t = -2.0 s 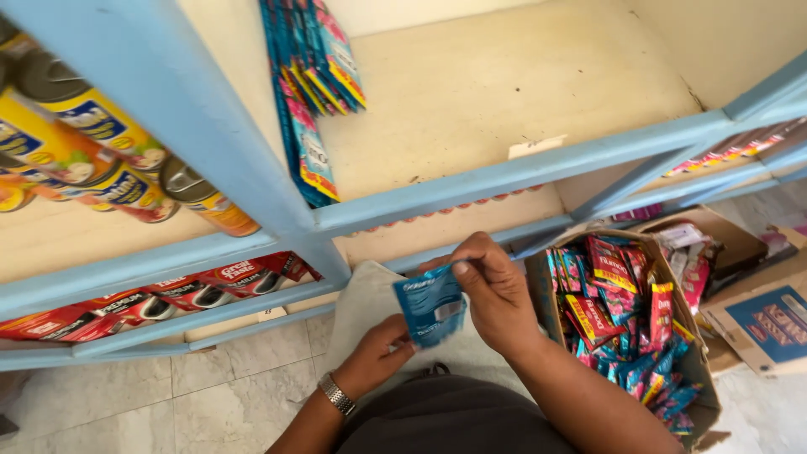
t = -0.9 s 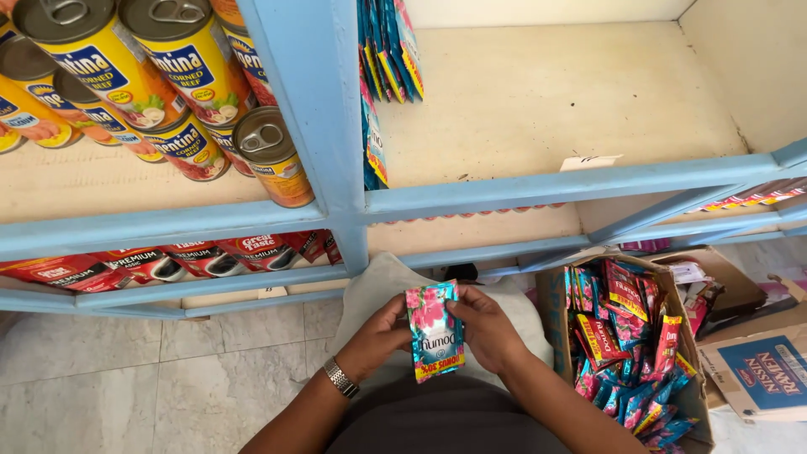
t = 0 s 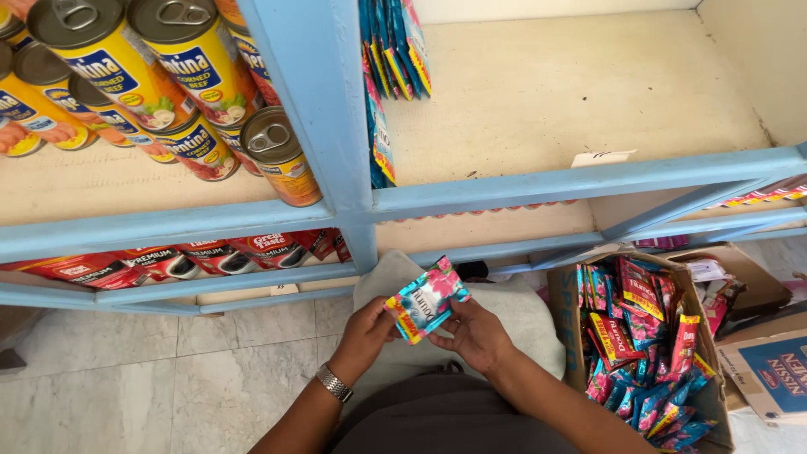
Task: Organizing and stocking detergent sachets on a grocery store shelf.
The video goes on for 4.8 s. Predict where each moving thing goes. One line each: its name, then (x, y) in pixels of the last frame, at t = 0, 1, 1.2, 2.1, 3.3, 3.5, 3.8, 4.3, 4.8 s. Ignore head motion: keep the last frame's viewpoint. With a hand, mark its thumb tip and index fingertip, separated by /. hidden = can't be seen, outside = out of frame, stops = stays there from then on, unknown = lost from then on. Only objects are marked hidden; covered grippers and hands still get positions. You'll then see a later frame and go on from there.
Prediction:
teal floral Downy sachet: (426, 300) (413, 301) (434, 269) (404, 119) (443, 151) (443, 145) (405, 126) (393, 116) (392, 127)
left hand: (396, 312)/(403, 310) (377, 320)/(375, 321) (396, 302)/(393, 300) (411, 195)/(407, 193) (405, 217)/(393, 199) (418, 216)/(414, 205) (403, 206)/(410, 197) (400, 200)/(411, 169) (396, 215)/(406, 176)
right hand: (456, 300)/(448, 294) (445, 280)/(445, 278) (483, 239)/(467, 230) (419, 47)/(404, 46) (501, 94)/(488, 96) (483, 74)/(472, 78) (427, 47)/(419, 55) (390, 68)/(383, 77) (399, 131)/(391, 80)

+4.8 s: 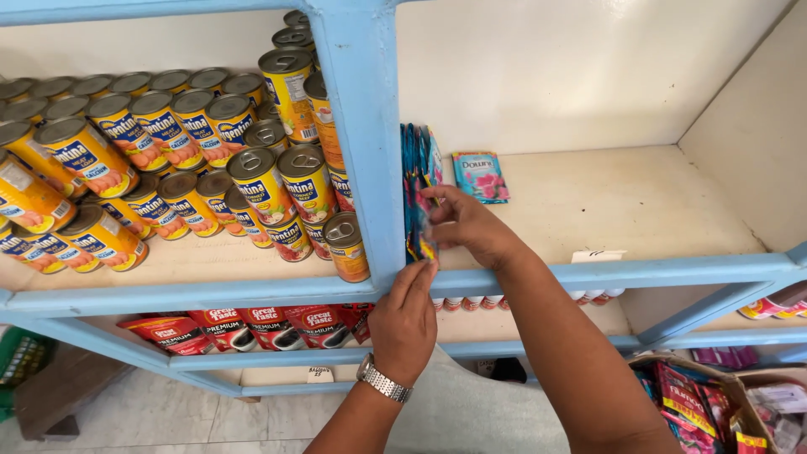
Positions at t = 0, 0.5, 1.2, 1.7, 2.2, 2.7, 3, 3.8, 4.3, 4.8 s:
teal floral Downy sachet: (480, 177) (468, 178) (454, 174) (433, 163) (442, 156) (520, 169) (520, 169) (520, 169) (449, 160) (449, 167)
left hand: (425, 293)/(433, 263) (390, 357)/(397, 343) (411, 414)/(419, 412) (432, 434)/(435, 433) (432, 441)/(436, 439) (407, 430)/(416, 426) (413, 446)/(421, 442) (429, 447)/(437, 443) (423, 443)/(428, 441) (419, 439)/(425, 437)
right hand: (430, 230)/(426, 195) (461, 190)/(472, 177) (468, 187)/(478, 171) (445, 206)/(453, 154) (456, 194)/(442, 155) (438, 168)/(438, 142) (469, 177)/(466, 164) (466, 235)/(479, 197) (439, 197)/(433, 168) (435, 206)/(443, 162)

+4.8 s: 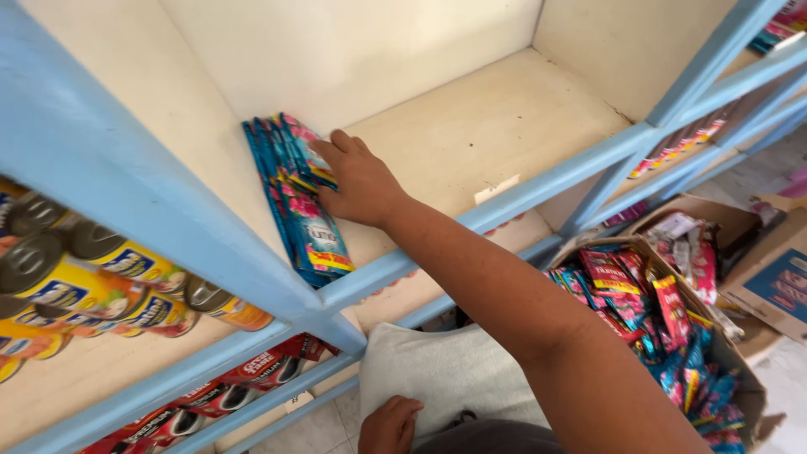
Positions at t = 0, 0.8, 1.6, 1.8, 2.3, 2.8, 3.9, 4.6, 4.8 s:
teal floral Downy sachet: hidden hidden (686, 321) (684, 323) (768, 312) (504, 327) (450, 321) (355, 215) (356, 212)
left hand: (413, 414)/(418, 409) (416, 411)/(423, 397) (451, 402)/(459, 389) (457, 404)/(465, 389) (457, 403)/(467, 387) (460, 387)/(467, 372) (423, 364)/(424, 355) (363, 289)/(355, 285) (361, 285)/(354, 281)
right hand: (324, 192)/(311, 141) (701, 328)/(705, 325) (690, 328)/(694, 316) (693, 325)/(692, 321) outside (530, 301)/(508, 296) (492, 300)/(482, 289) (364, 177)/(353, 175) (360, 177)/(349, 175)

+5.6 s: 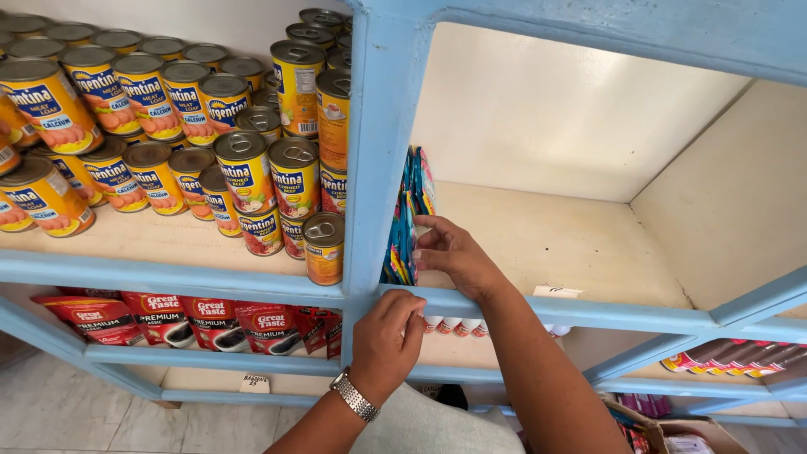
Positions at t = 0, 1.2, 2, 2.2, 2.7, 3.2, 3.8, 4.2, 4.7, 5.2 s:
teal floral Downy sachet: (409, 240) (419, 236) (428, 247) stops
teal floral Downy sachet: hidden hidden hidden hidden outside outside (577, 429) (470, 426) (457, 395) (459, 397)
left hand: (418, 310)/(420, 303) (417, 419)/(429, 414) (415, 445)/(425, 441) (409, 449)/(418, 445) outside outside/(424, 449) (409, 439)/(419, 433) (392, 414)/(401, 408) (416, 428)/(423, 401) (441, 397)/(442, 389)
right hand: (420, 254)/(414, 222) (417, 260)/(421, 235) (483, 358)/(489, 347) (586, 433)/(585, 424) outside outside (626, 440)/(629, 432) (489, 409)/(492, 387) (485, 406)/(488, 386) (482, 401)/(490, 379)

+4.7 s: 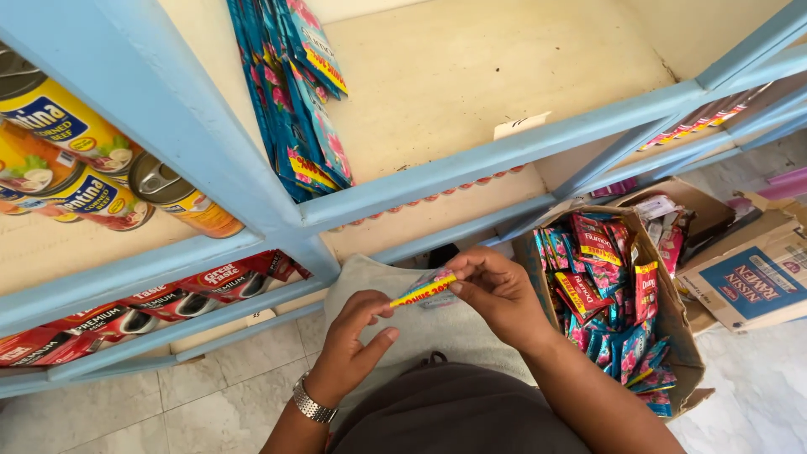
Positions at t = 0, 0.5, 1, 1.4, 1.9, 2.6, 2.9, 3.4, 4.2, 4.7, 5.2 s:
teal floral Downy sachet: (425, 289) (428, 291) (436, 282) (452, 308) (458, 297) (453, 277) (427, 238) (366, 120) (338, 134) stops
left hand: (394, 333)/(392, 307) (408, 299)/(407, 290) (417, 293)/(419, 282) (423, 328)/(443, 310) (403, 317)/(407, 289) (412, 314)/(411, 288) (384, 285)/(379, 263) (359, 193)/(350, 178) (363, 229)/(366, 213) (356, 299)/(359, 290) (354, 334)/(360, 326)
right hand: (457, 288)/(454, 269) (452, 285)/(454, 261) (433, 313)/(427, 282) (469, 266)/(435, 274) (470, 274)/(454, 265) (491, 259)/(477, 238) (459, 217)/(453, 197) (394, 80)/(370, 66) (359, 153)/(329, 98) (370, 136)/(363, 101) (524, 250)/(523, 241)

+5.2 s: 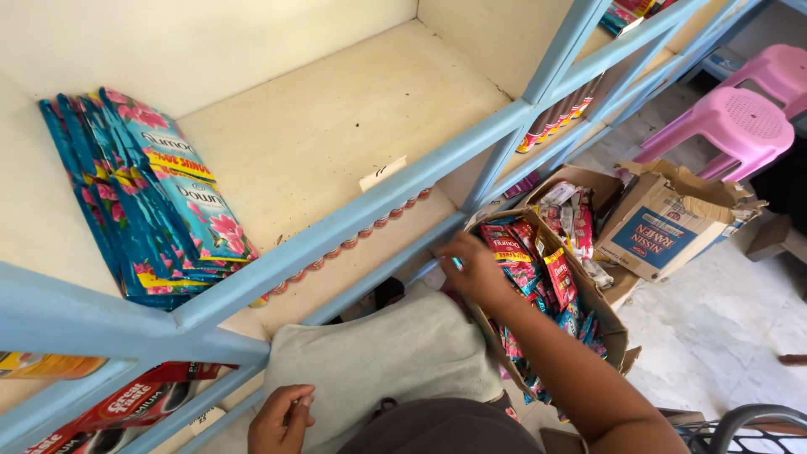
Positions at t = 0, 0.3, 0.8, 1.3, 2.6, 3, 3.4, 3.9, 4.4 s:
teal floral Downy sachet: hidden hidden hidden (515, 270) (355, 332) (364, 352) (372, 356) (317, 312) (243, 204)
red Downy sachet: (506, 245) (500, 240) (523, 236) (516, 247) (516, 247) (516, 247) (516, 247) hidden hidden
left hand: (308, 400)/(312, 390) (333, 404)/(340, 392) (346, 414)/(354, 400) (346, 415)/(355, 402) (350, 382)/(352, 355) (341, 371)/(346, 361) (336, 384)/(335, 361) (301, 363)/(293, 347) (260, 289)/(246, 272)
right hand: (443, 266)/(440, 259) (492, 282)/(479, 258) (530, 278)/(524, 263) (524, 281)/(513, 265) (374, 319)/(358, 311) (390, 327)/(375, 309) (398, 340)/(392, 341) (350, 278)/(335, 267) (255, 150)/(243, 147)

